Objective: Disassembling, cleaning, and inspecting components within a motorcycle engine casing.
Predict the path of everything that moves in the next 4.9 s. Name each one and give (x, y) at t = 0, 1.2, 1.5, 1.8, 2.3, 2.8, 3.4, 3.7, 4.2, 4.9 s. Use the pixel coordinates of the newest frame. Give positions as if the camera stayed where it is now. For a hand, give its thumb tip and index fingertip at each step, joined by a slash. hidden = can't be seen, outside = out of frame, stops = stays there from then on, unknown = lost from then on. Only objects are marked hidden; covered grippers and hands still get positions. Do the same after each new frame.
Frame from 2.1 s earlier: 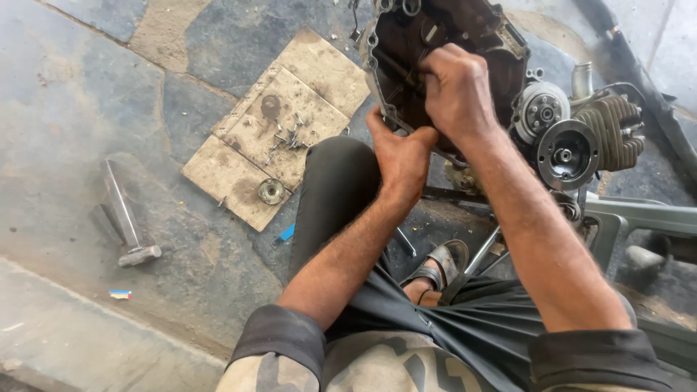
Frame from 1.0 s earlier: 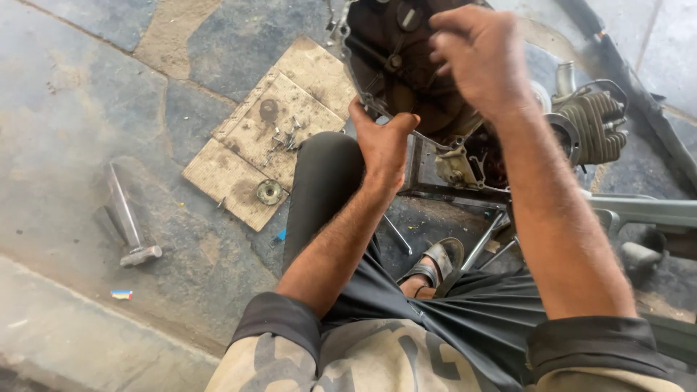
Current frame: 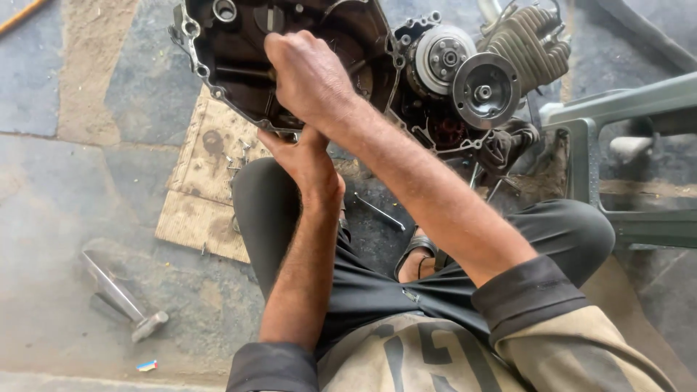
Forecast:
metal engine clutch cover: (285, 49) (315, 43) (316, 40) (318, 38) (320, 39) (324, 40) (318, 56) (301, 51) (302, 74) (307, 72)
left hand: (324, 115)/(273, 105) (331, 120)/(273, 102) (334, 120)/(277, 103) (336, 120)/(278, 102) (336, 116)/(277, 97) (336, 117)/(283, 100) (334, 116)/(282, 109) (323, 118)/(284, 100) (327, 129)/(282, 108) (323, 130)/(282, 108)
right hand: (286, 61)/(285, 70) (294, 67)/(289, 53) (302, 66)/(299, 47) (300, 69)/(298, 49) (301, 72)/(297, 47) (298, 64)/(299, 55) (295, 68)/(298, 57) (296, 65)/(298, 58) (362, 86)/(347, 73) (338, 118)/(335, 105)

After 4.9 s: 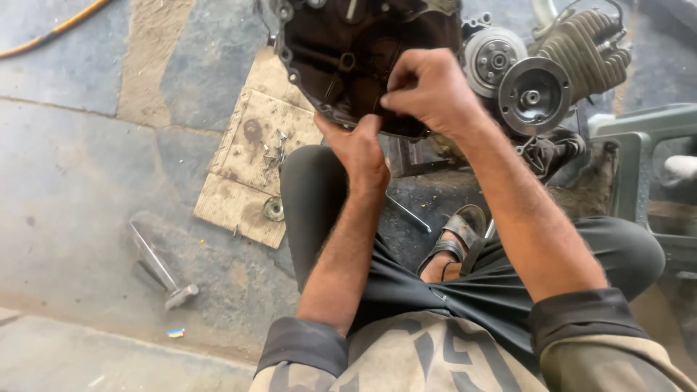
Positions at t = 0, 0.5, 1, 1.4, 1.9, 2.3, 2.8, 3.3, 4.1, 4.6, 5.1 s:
metal engine clutch cover: (365, 60) (381, 48) (380, 41) (387, 46) (365, 52) (388, 85) (420, 178) (407, 187) (408, 190) (410, 190) (404, 192)
small metal pin: hidden hidden hidden hidden hidden (353, 88) (394, 184) (384, 198) (385, 198) (385, 199) (377, 201)
left hand: (374, 119)/(335, 95) (383, 112)/(338, 89) (382, 113)/(333, 89) (382, 115)/(338, 93) (366, 104)/(334, 98) (373, 151)/(343, 121) (274, 193)/(316, 172) (318, 187)/(319, 186) (294, 185)/(320, 178) (302, 179)/(310, 165) (315, 174)/(321, 165)
right hand: (390, 108)/(389, 95) (368, 57)/(354, 50) (371, 45)/(370, 46) (369, 49)/(360, 51) (372, 47)/(358, 30) (482, 90)/(559, 6) (472, 206)/(488, 189) (472, 184)/(458, 156) (466, 177)/(487, 146) (474, 171)/(472, 149) (468, 171)/(468, 154)

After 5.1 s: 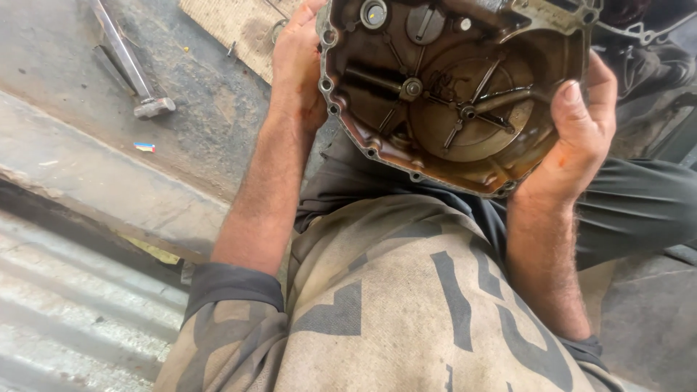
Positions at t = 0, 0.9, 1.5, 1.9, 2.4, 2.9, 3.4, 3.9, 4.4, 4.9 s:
metal engine clutch cover: (455, 87) (446, 77) (432, 78) (438, 73) (439, 78) (440, 79) (443, 66) (441, 55) (454, 65) (447, 88)
small metal pin: (412, 87) (407, 77) (389, 79) (395, 84) (402, 90) (402, 91) (400, 79) (398, 78) (432, 111) (467, 145)
left hand: (332, 12)/outside (304, 17)/(311, 4) (332, 88)/(319, 4) (346, 81)/outside (359, 75)/outside (357, 78)/(301, 6) outside/(331, 29) outside outside/(334, 14) outside
right hand: (571, 86)/(575, 57) (558, 92)/(549, 74) (501, 93)/(547, 58) (411, 92)/(403, 72) (401, 87)/(407, 91) (411, 96)/(407, 90) (405, 84)/(409, 81) (402, 79)/(403, 74) (429, 80)/(435, 71) (495, 156)/(494, 152)

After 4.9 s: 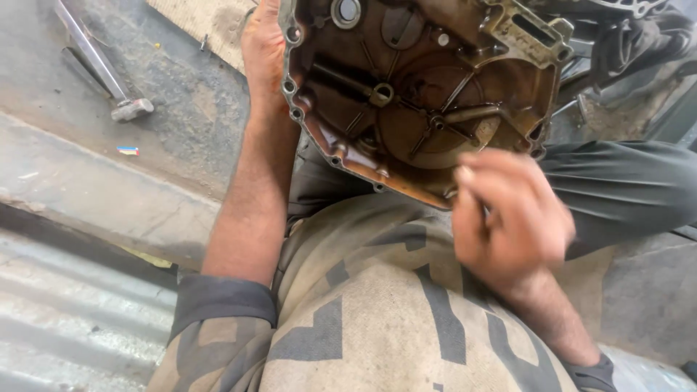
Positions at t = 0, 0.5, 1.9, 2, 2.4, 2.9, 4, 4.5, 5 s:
metal engine clutch cover: (423, 93) (431, 91) (419, 91) (410, 96) (402, 96) (401, 108) (402, 108) (405, 101) (406, 110)
small metal pin: (441, 162) (479, 197) (421, 151) (415, 153) (401, 154) hidden (414, 159) hidden hidden
left hand: outside (243, 22)/(279, 22) (343, 87)/(264, 30) (342, 86)/(263, 36) (343, 87)/(265, 34) (330, 90)/(266, 35) (341, 91)/(291, 44) (338, 79)/(313, 47) (336, 73)/(292, 15)
right hand: (471, 174)/(469, 172) (468, 200)/(477, 202) (399, 125)/(397, 115) (393, 125)/(391, 118) (384, 126)/(384, 120) (374, 140)/(389, 102) (396, 134)/(395, 132) (388, 129)/(389, 126) (379, 129)/(373, 115)

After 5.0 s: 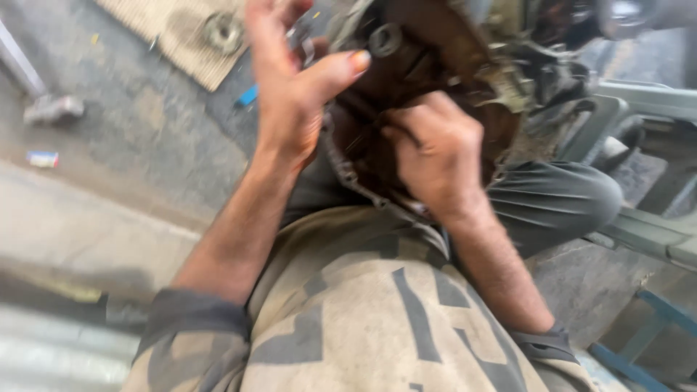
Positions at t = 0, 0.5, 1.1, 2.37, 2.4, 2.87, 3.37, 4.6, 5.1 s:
metal engine clutch cover: (423, 103) (427, 91) (431, 97) (429, 97) (427, 97) (430, 109) (434, 108) (436, 88) (433, 88)
left hand: (358, 62)/outside (361, 94)/outside (356, 84)/outside (364, 82)/outside (364, 83)/outside (363, 89)/outside (373, 84)/outside stops
right hand: (392, 122)/(391, 106) (402, 116)/(403, 102) (392, 111)/(400, 102) (402, 124)/(402, 114) (404, 124)/(403, 115) (404, 131)/(399, 108) (409, 124)/(412, 110) unknown

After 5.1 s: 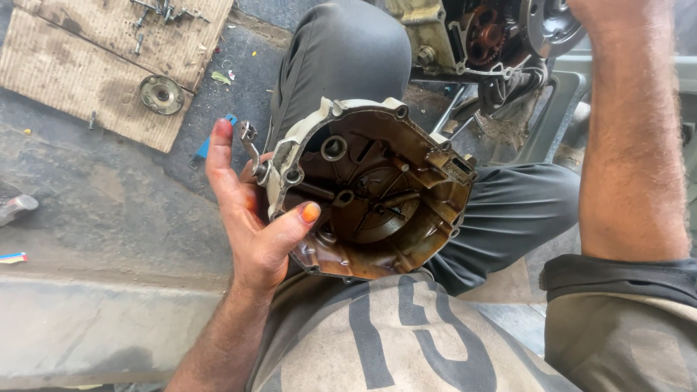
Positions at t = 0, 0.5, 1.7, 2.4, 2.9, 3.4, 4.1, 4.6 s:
metal engine clutch cover: (370, 191) (384, 204) (608, 115) (522, 113) (534, 116) (479, 105) (391, 116) (416, 122)
left hand: (306, 210)/(221, 121) (320, 215)/(242, 134) (494, 100)/(524, 32) (447, 64)/outside (459, 112)/outside (381, 58)/(388, 33) (293, 119)/(312, 102) (301, 112)/(320, 98)

